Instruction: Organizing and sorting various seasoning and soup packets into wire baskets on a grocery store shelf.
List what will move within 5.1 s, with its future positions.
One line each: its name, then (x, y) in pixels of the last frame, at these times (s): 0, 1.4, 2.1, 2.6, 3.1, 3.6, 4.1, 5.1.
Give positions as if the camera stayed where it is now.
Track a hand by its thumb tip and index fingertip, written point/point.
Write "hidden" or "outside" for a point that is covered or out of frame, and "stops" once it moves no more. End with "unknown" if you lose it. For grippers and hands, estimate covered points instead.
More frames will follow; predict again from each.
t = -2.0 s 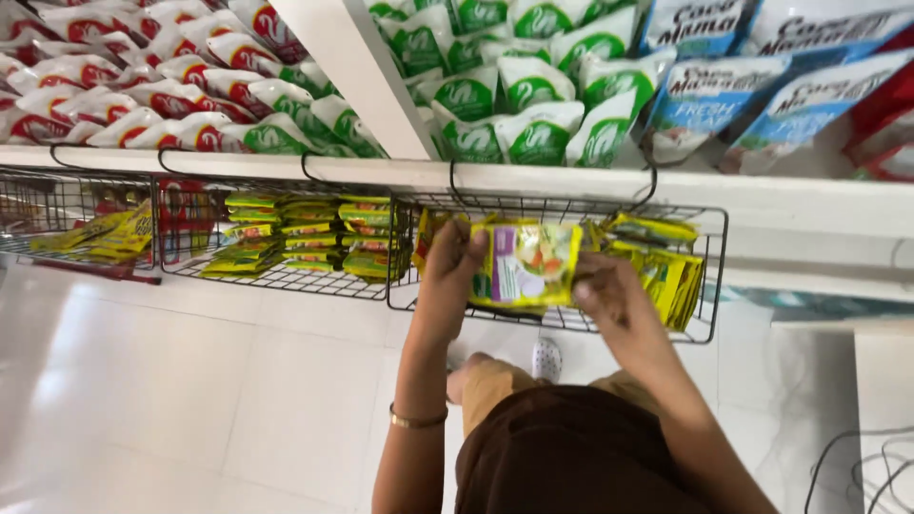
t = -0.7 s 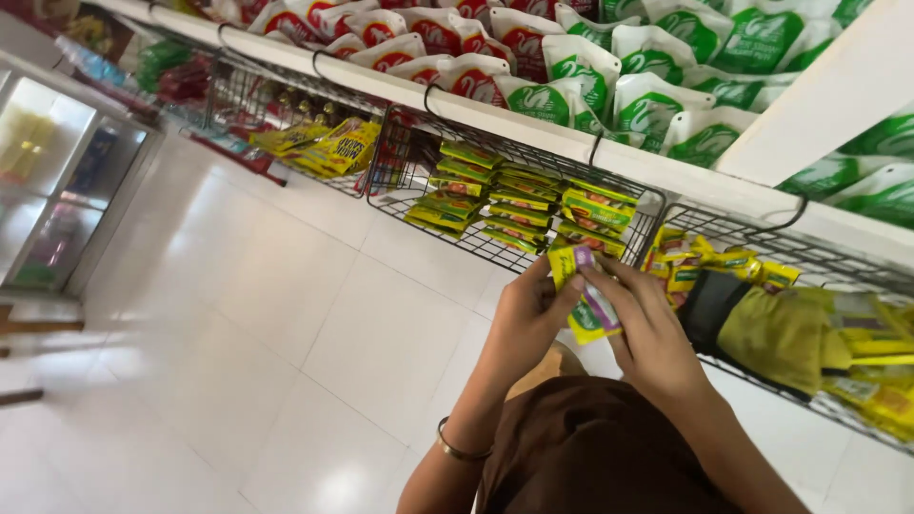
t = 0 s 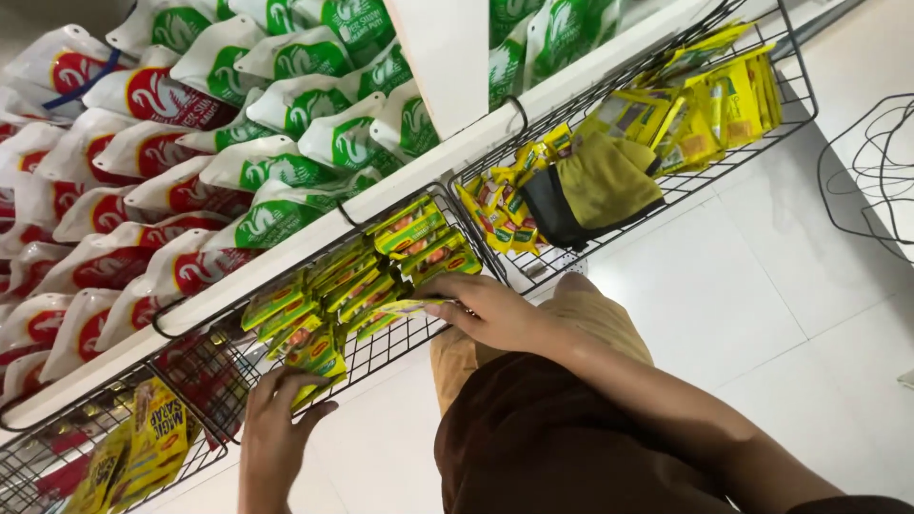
olive and black cloth: (588, 190) (590, 186) (442, 320) (422, 292) stops
yellow Knorr soup packet with purple stripe: (411, 306) (441, 311) (382, 375) (353, 430) (711, 222) (898, 68) (877, 96) (820, 94)
left hand: (335, 408)/(323, 386) (433, 326)/(425, 313) (382, 385)/(376, 377) (357, 445)/(351, 456) (678, 209)/(657, 170) (658, 171)/(616, 122) (744, 119)/(632, 87) (632, 158)/(571, 143)
right hand: (432, 308)/(418, 295) (569, 205)/(594, 180) (496, 282)/(486, 271) (520, 305)/(492, 271) (736, 225)/(704, 204) (889, 100)/outside (836, 120)/(855, 79) (798, 100)/(812, 81)

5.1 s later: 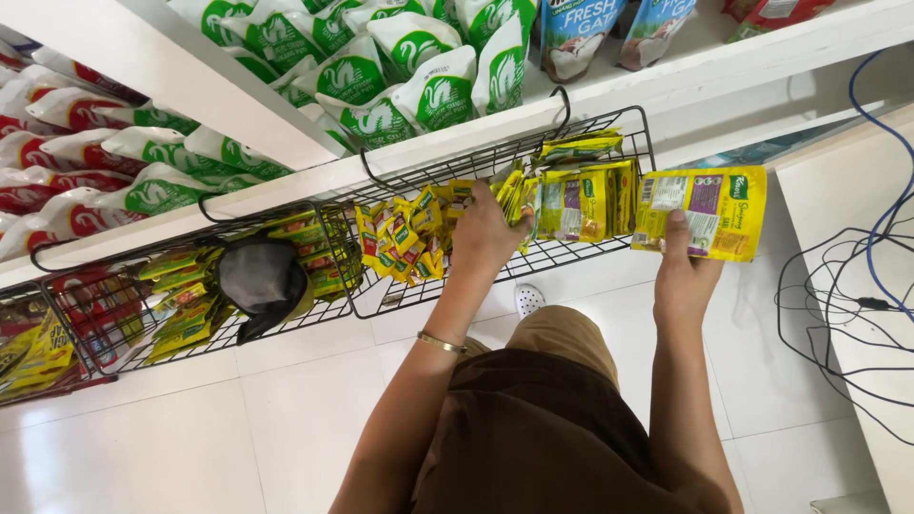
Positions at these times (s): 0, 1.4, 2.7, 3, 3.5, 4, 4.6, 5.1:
yellow Knorr soup packet with purple stripe: (700, 213) (525, 224) (757, 244) (710, 228) (596, 206) (587, 210) (595, 216) (605, 213)
bunch of yellow-green seasoning packets: (588, 203) (588, 203) (573, 202) (577, 204) (563, 206) (558, 207) (555, 206) (537, 209)
left hand: (527, 220)/(482, 189) (496, 234)/(470, 167) (578, 235)/(587, 206) (572, 235)/(575, 205) (563, 234)/(557, 192) (562, 231)/(573, 200) (580, 242)/(560, 234) (551, 246)/(540, 243)
right hand: (675, 213)/(701, 198) (509, 241)/(534, 222) (733, 251)/(733, 230) (684, 234)/(702, 200) (598, 242)/(615, 204) (591, 212)/(588, 192) (608, 197)/(603, 196) (621, 191)/(614, 185)

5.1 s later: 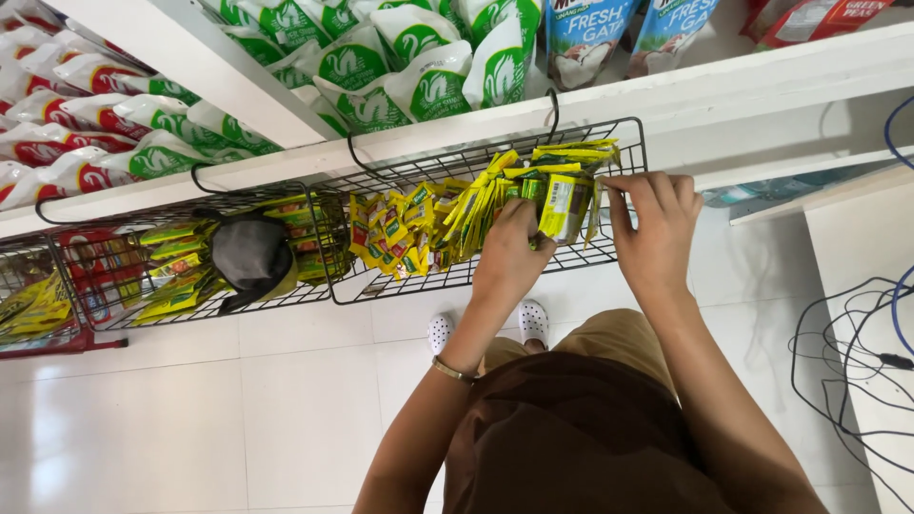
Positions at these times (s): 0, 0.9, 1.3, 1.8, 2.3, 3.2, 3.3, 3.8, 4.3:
olive and black cloth: (251, 257) (237, 258) (195, 302) (682, 281) (797, 290) (642, 285) (628, 294) (672, 256) (747, 258)
yellow Knorr soup packet with purple stripe: (561, 207) (564, 200) (564, 200) (564, 200) (559, 200) (575, 261) (581, 260) (638, 281) (686, 295)
left hand: (542, 240)/(531, 236) (269, 283)/(231, 281) (200, 330)/(167, 303) (614, 287)/(613, 249) (564, 218)/(555, 220) (579, 267)/(582, 261) (594, 265)/(604, 265) (630, 296)/(679, 282) (670, 310)/(699, 307)
right hand: (612, 188)/(605, 182) (657, 230)/(660, 215) (659, 247)/(659, 231) (684, 253)/(701, 242) (828, 252)/(830, 250) (609, 256)/(615, 263) (608, 262)/(638, 246) (654, 307)/(649, 230) (742, 263)/(745, 230)

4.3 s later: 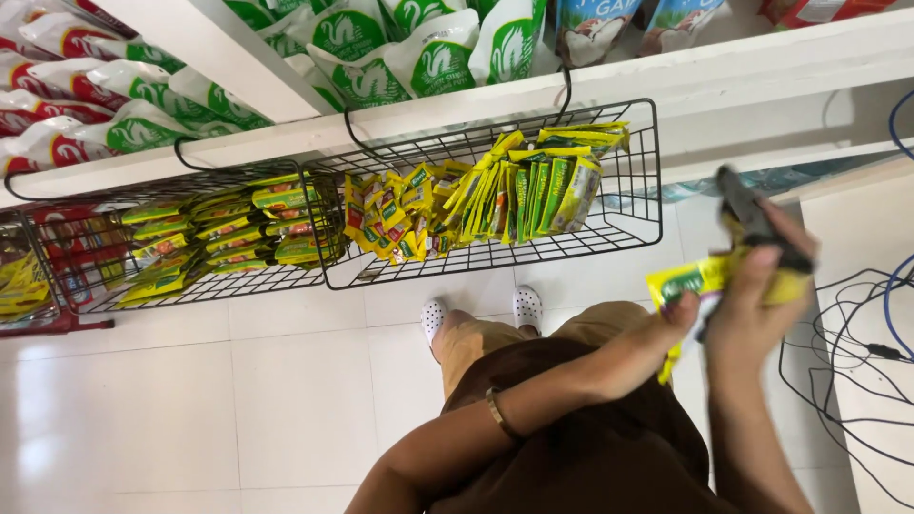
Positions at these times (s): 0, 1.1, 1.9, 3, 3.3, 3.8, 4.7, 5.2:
olive and black cloth: (764, 246) (707, 275) (519, 334) (278, 345) (490, 274) (208, 311) (99, 314) (99, 314)
yellow Knorr soup packet with purple stripe: (577, 196) (577, 196) (404, 265) (317, 324) (347, 331) (316, 336) (181, 381) (159, 388)
yellow Knorr soup packet with purple stripe: (695, 286) (660, 287) (523, 292) (291, 288) hidden hidden hidden hidden
bunch of yellow-green seasoning packets: (540, 197) (552, 176) (570, 195) (570, 195) (570, 195) (570, 195) hidden hidden
left hand: (679, 299)/(708, 299) (569, 212)/(556, 198) (420, 246)/(386, 226) (301, 324)/(316, 314) (332, 328)/(356, 322) (295, 338)/(317, 325) (158, 402)/(179, 378) (146, 411)/(131, 388)
right hand: (756, 254)/(760, 220) (690, 293)/(685, 271) (546, 290)/(539, 256) (345, 325)/(336, 309) (581, 214)/(579, 230) (337, 248)/(359, 257) (240, 270)/(197, 271) (182, 269)/(137, 264)

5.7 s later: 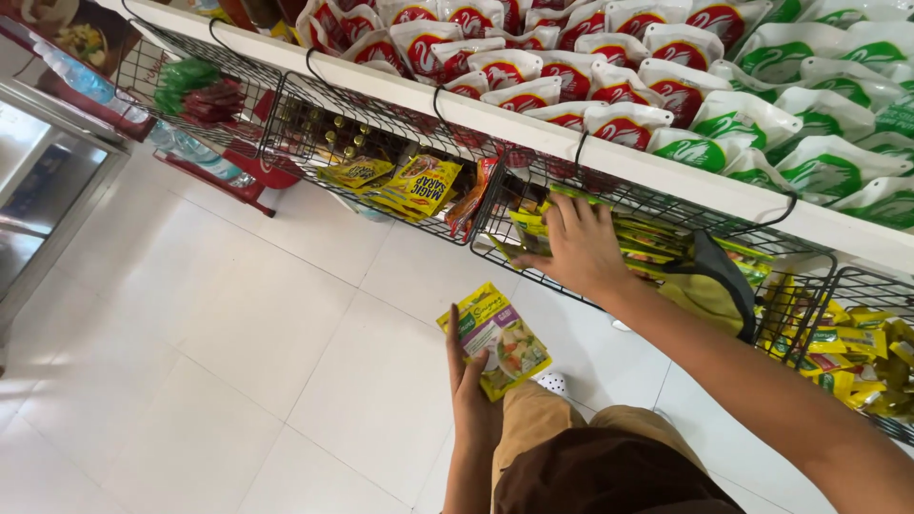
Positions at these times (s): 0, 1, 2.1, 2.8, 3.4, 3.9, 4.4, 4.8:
yellow Knorr soup packet with purple stripe: (496, 341) (508, 331) (501, 349) (498, 346) (490, 336) (504, 293) (641, 325) (765, 330)
yellow Knorr soup packet with purple stripe: (507, 253) (560, 253) (527, 338) (521, 334) (506, 312) hidden hidden hidden
yellow Knorr soup packet with purple stripe: hidden hidden (571, 250) (566, 250) (624, 233) (528, 320) hidden hidden
left hand: (490, 359)/(454, 306) (502, 346)/(476, 297) (493, 351)/(498, 345) (482, 353)/(492, 346) (486, 341)/(483, 332) (494, 328)/(513, 317) (636, 350)/(635, 306) (765, 346)/(751, 284)
right hand: (510, 263)/(552, 214) (582, 247)/(580, 237) (570, 327)/(554, 315) (599, 251)/(602, 238) (641, 219)/(646, 209) (535, 347)/(524, 317) (700, 361)/(727, 325) (786, 362)/(850, 345)

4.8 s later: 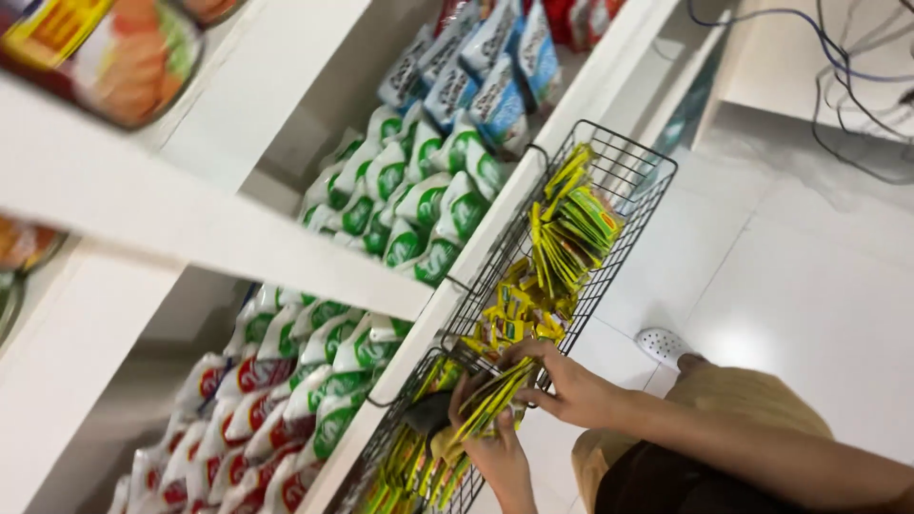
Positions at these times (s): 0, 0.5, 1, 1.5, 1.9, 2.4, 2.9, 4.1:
yellow Knorr soup packet with purple stripe: (493, 400) (476, 401) (484, 428) (496, 426) (491, 408) (490, 408) (490, 406) (467, 414)
bunch of yellow-green seasoning packets: (587, 221) (587, 221) (587, 221) (587, 221) (587, 221) (592, 238) (616, 223) (609, 214)
left hand: (506, 403)/(464, 381) (469, 439)/(446, 424) (481, 447)/(464, 433) (513, 420)/(484, 404) (509, 413)/(482, 391) (510, 400)/(479, 379) (508, 401)/(480, 383) (482, 408)/(474, 402)
right hand: (519, 397)/(512, 354) (518, 424)/(488, 338) (521, 411)/(494, 392) (521, 395)/(500, 382) (532, 384)/(500, 349) (587, 249)/(610, 213) (640, 220)/(640, 201) (615, 221)/(618, 225)

